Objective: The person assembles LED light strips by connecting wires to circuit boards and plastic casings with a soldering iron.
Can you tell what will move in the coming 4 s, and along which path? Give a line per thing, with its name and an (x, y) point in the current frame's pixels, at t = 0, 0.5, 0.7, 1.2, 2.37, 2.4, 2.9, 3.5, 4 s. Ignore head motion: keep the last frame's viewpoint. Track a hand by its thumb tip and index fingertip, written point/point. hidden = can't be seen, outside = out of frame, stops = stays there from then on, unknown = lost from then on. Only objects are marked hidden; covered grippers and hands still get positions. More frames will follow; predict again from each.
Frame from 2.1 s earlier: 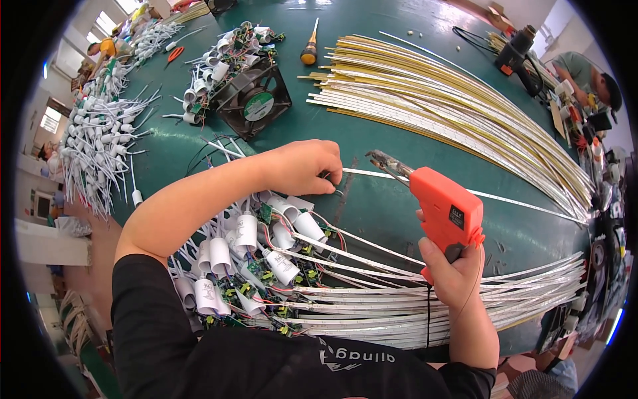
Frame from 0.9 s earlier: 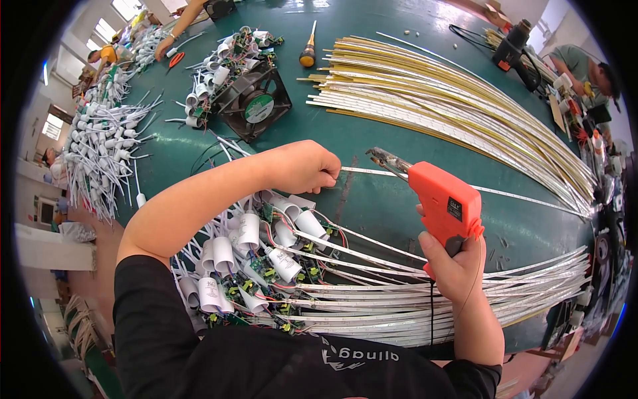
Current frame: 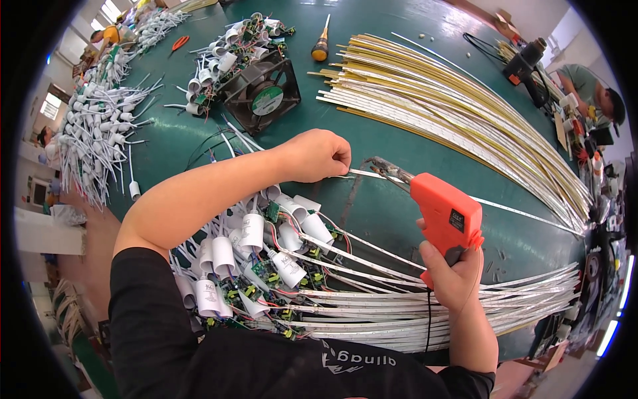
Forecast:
orange soldering gun: (446, 211) (426, 208) (426, 208) (444, 211) (452, 213) (452, 213) (449, 213) (430, 211) (423, 213)
right hand: (428, 249)/(434, 216) (408, 243)/(417, 219) (408, 245)/(418, 220) (419, 249)/(429, 223) (431, 253)/(440, 217) (431, 252)/(440, 217) (428, 254)/(436, 219) (412, 246)/(420, 224) (406, 247)/(418, 225)

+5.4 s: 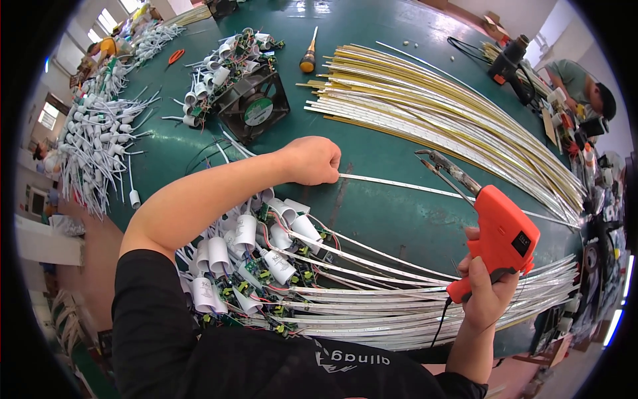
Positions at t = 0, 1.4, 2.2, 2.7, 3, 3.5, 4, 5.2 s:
orange soldering gun: (503, 228) (538, 246) (584, 284) (576, 266) (573, 263) (572, 262) (571, 260) (567, 254)
thin white LED strip: (466, 198) (488, 225) (439, 287) hidden hidden hidden hidden hidden
white casing with wired circuit board: hidden (292, 179) (286, 272) hidden hidden hidden hidden hidden
left hand: (330, 177)/(326, 175) (328, 184)/(328, 184) (270, 281)/(273, 262) (391, 107)/(390, 104) (391, 103)/(396, 102) (356, 176)/(363, 159) (307, 188)/(305, 181) (341, 176)/(330, 161)
right hand: (472, 262)/(489, 226) (509, 268)/(531, 232) (563, 296)/(580, 268) (555, 280)/(568, 253) (551, 277)/(565, 252) (549, 275)/(563, 251) (550, 274)/(561, 249) (544, 268)/(555, 244)

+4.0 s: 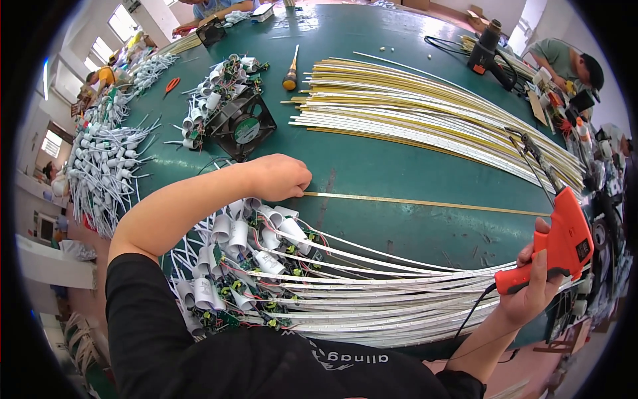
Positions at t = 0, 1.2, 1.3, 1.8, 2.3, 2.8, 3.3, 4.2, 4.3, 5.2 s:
orange soldering gun: (567, 234) (563, 230) (559, 230) (550, 224) (550, 223) (549, 225) (543, 224) (522, 221) stops
thin white LED strip: (449, 204) (460, 195) stops
white casing with wired circuit board: hidden hidden hidden (186, 135) (191, 133) (166, 134) (263, 187) hidden hidden hidden
left hand: (298, 196)/(296, 190) (330, 182)/(319, 170) (331, 190)/(325, 176) (188, 142)/(186, 132) (194, 126)/(194, 122) (167, 119)/(170, 111) (280, 185)/(275, 180) (318, 190)/(316, 188) (318, 190)/(316, 187) (300, 199)/(298, 194)
right hand: (544, 252)/(555, 225) (539, 248)/(550, 221) (541, 246)/(552, 220) (527, 238)/(542, 211) (529, 241)/(541, 214) (529, 239)/(544, 210) (523, 244)/(533, 217) (498, 245)/(510, 216) stops

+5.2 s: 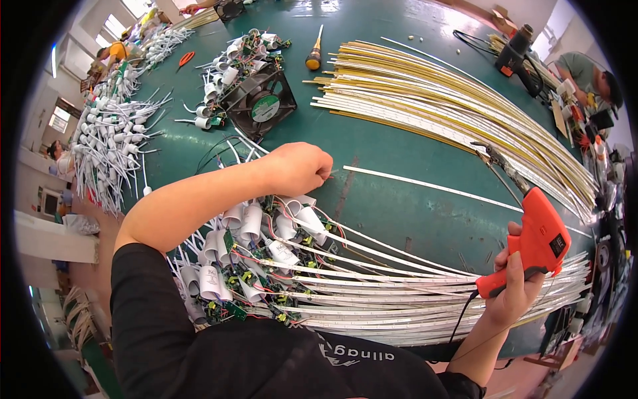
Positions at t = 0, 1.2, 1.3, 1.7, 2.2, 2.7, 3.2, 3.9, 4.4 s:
orange soldering gun: (542, 232) (499, 221) (493, 220) (448, 204) (425, 200) (417, 199) (418, 198) (440, 203) (452, 203)
left hand: (317, 185)/(316, 180) (335, 164)/(333, 168) (334, 165)/(331, 168) (339, 171)/(334, 170) stops
right hand: (516, 253)/(531, 224) (474, 253)/(491, 219) (468, 255)/(484, 220) (427, 242)/(437, 206) (411, 235)/(414, 210) (403, 235)/(412, 209) (404, 234)/(411, 216) (421, 240)/(428, 210) (432, 238)/(442, 205)

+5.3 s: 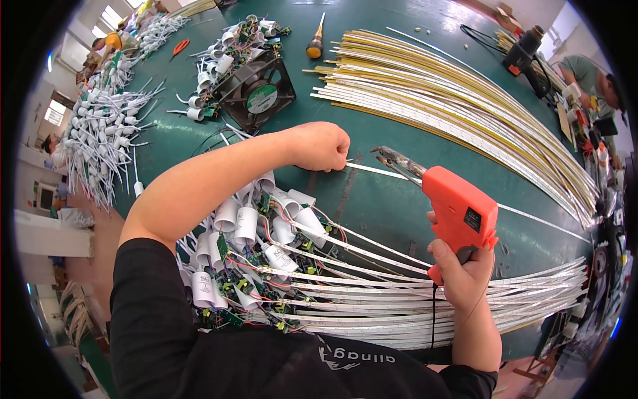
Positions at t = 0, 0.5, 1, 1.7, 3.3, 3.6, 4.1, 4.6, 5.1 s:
orange soldering gun: (460, 207) (457, 207) (452, 209) (453, 208) (429, 197) (424, 196) (424, 198) (448, 197) (466, 201)
right hand: (434, 246)/(449, 210) (436, 246)/(446, 211) (432, 247)/(441, 213) (432, 247)/(441, 212) (411, 233)/(419, 212) (408, 231)/(415, 215) (407, 231)/(416, 216) (426, 233)/(436, 208) (444, 239)/(451, 208)

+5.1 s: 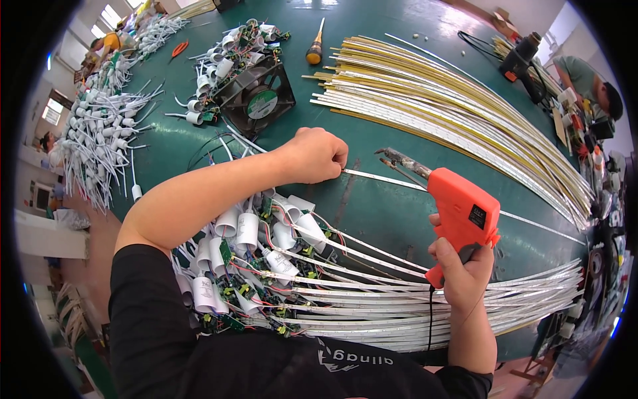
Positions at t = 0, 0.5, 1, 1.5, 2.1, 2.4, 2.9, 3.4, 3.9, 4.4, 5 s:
orange soldering gun: (464, 207) (459, 208) (457, 209) (429, 207) (420, 207) (419, 208) (491, 215) (510, 239) (519, 243) (528, 247) (583, 284)
thin white LED strip: (503, 213) (503, 213) (503, 213) (503, 213) (503, 213) (503, 213) (454, 197) (497, 215) (507, 223) (577, 270) (538, 353)
white casing with wired circuit board: hidden hidden (315, 178) (317, 180) hidden hidden hidden (311, 178) (306, 176) (308, 168) (268, 268)
left hand: (332, 167)/(336, 165) (330, 167)/(335, 166) (335, 169)/(335, 166) (339, 170)/(336, 169) (338, 170)/(336, 170) (337, 171)/(335, 171) (336, 170)/(335, 169) (337, 169)/(333, 167) (334, 169)/(337, 155) (340, 169)/(349, 164) (269, 272)/(275, 265)
right hand: (441, 244)/(449, 214) (436, 244)/(451, 209) (433, 244)/(449, 208) (412, 243)/(421, 218) (406, 241)/(416, 221) (405, 241)/(416, 216) (462, 252)/(474, 217) (487, 267)/(499, 234) unknown

